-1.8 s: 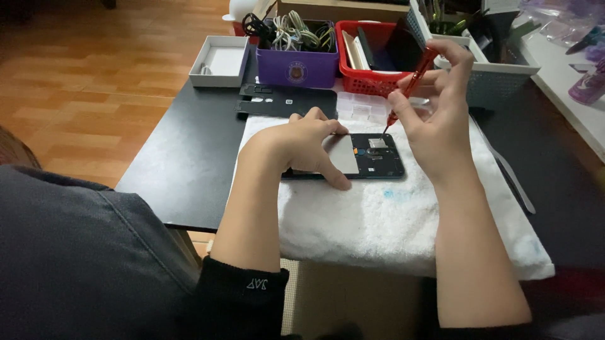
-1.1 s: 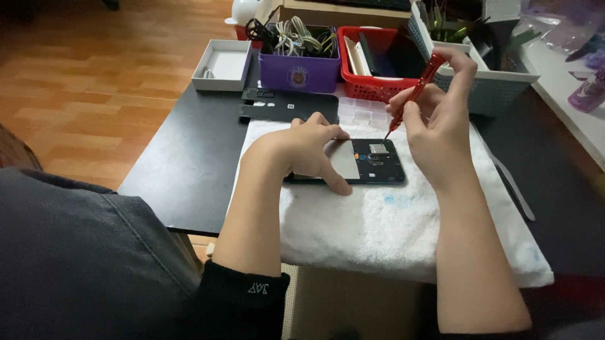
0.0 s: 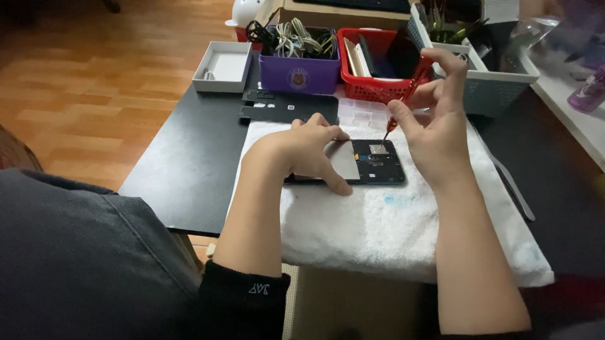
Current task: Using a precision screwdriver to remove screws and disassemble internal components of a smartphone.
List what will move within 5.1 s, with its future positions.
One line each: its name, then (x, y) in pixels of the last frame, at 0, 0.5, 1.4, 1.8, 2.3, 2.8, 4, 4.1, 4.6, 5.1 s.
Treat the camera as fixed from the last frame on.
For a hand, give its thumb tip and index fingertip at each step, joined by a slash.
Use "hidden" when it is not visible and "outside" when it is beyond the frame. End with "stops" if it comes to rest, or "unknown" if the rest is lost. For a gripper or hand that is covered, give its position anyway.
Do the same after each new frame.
red precision screwdriver: (408, 94) (404, 96) (406, 94) (404, 96) (403, 96) (397, 98) stops
right hand: (392, 107)/(423, 55) (400, 106)/(418, 49) (401, 102)/(424, 50) (396, 107)/(419, 56) (397, 107)/(418, 59) (380, 109)/(413, 59) (386, 111)/(400, 53) (386, 111)/(402, 53) (382, 108)/(405, 54) (390, 111)/(405, 54)

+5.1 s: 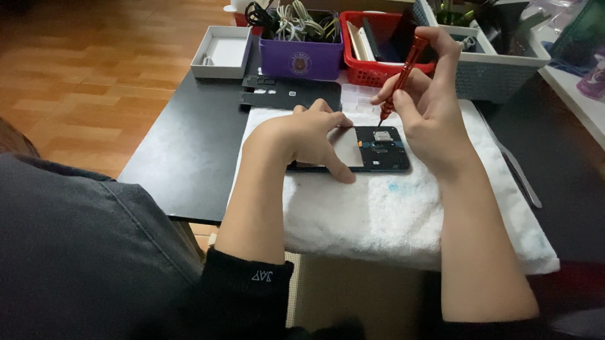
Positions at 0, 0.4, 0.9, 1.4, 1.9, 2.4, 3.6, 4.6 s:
right hand: (395, 95)/(412, 33) (384, 93)/(418, 38) (394, 91)/(416, 33) (378, 98)/(418, 36) (387, 100)/(418, 32) (382, 93)/(417, 34) (384, 93)/(426, 34) (397, 99)/(421, 35)

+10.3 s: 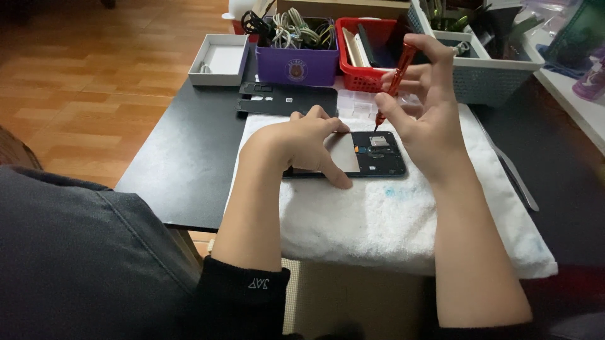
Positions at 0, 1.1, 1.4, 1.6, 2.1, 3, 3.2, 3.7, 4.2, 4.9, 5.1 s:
red precision screwdriver: (394, 86) (395, 85) (395, 85) (396, 84) (396, 87) (398, 105) (395, 122) (387, 122) (439, 78) (405, 115) (403, 115)
right hand: (377, 98)/(407, 41) (389, 99)/(405, 41) (378, 98)/(409, 40) (380, 98)/(410, 39) (378, 98)/(411, 41) (373, 120)/(379, 115) (369, 138)/(375, 135) (372, 134)/(377, 134) (425, 90)/(427, 95) (380, 138)/(386, 139) (383, 136)/(385, 139)

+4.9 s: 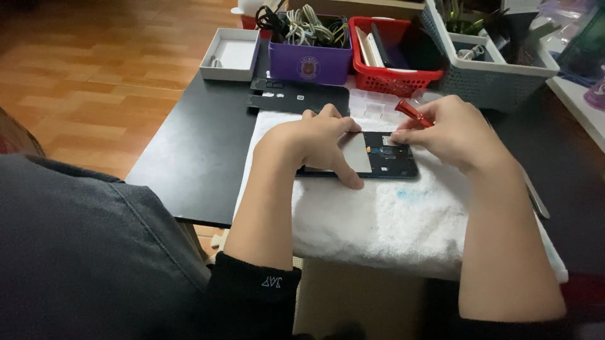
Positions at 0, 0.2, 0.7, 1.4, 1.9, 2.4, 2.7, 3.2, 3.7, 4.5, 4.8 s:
red precision screwdriver: (418, 116) (416, 117) (408, 124) (462, 87) (436, 105) (414, 122) (408, 125) (431, 108) (338, 45) (282, 75) (289, 42)
small silver metal shield plate: (389, 141) (389, 141) (389, 141) (389, 141) (389, 141) (388, 143) (389, 141) (401, 127) (307, 80) (276, 103) (279, 104)
right hand: (392, 139)/(398, 140) (394, 137)/(397, 140) (392, 135)/(392, 133) (442, 98)/(446, 103) (405, 126)/(410, 134) (387, 148)/(388, 140) (384, 144)/(388, 135) (403, 127)/(400, 121) (311, 78)/(318, 74) (276, 102)/(278, 100) (279, 47)/(290, 67)

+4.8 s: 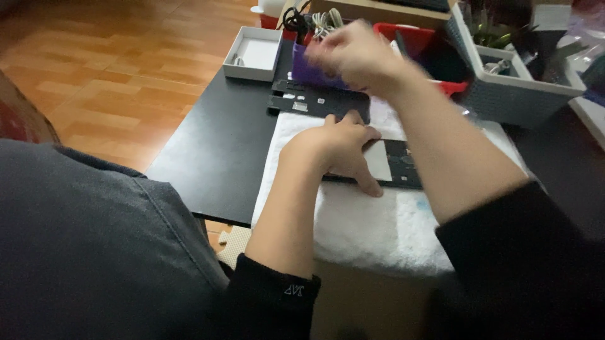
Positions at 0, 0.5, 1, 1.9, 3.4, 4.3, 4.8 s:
red precision screwdriver: (317, 45) (489, 91) (469, 101) (459, 98) (456, 123) (430, 127) (450, 90)
right hand: (306, 50)/(315, 70) (493, 69)/(492, 62) (468, 80)/(504, 62) (447, 86)/(489, 56) (431, 142)/(432, 143) (423, 141)/(425, 139) (455, 65)/(444, 68)

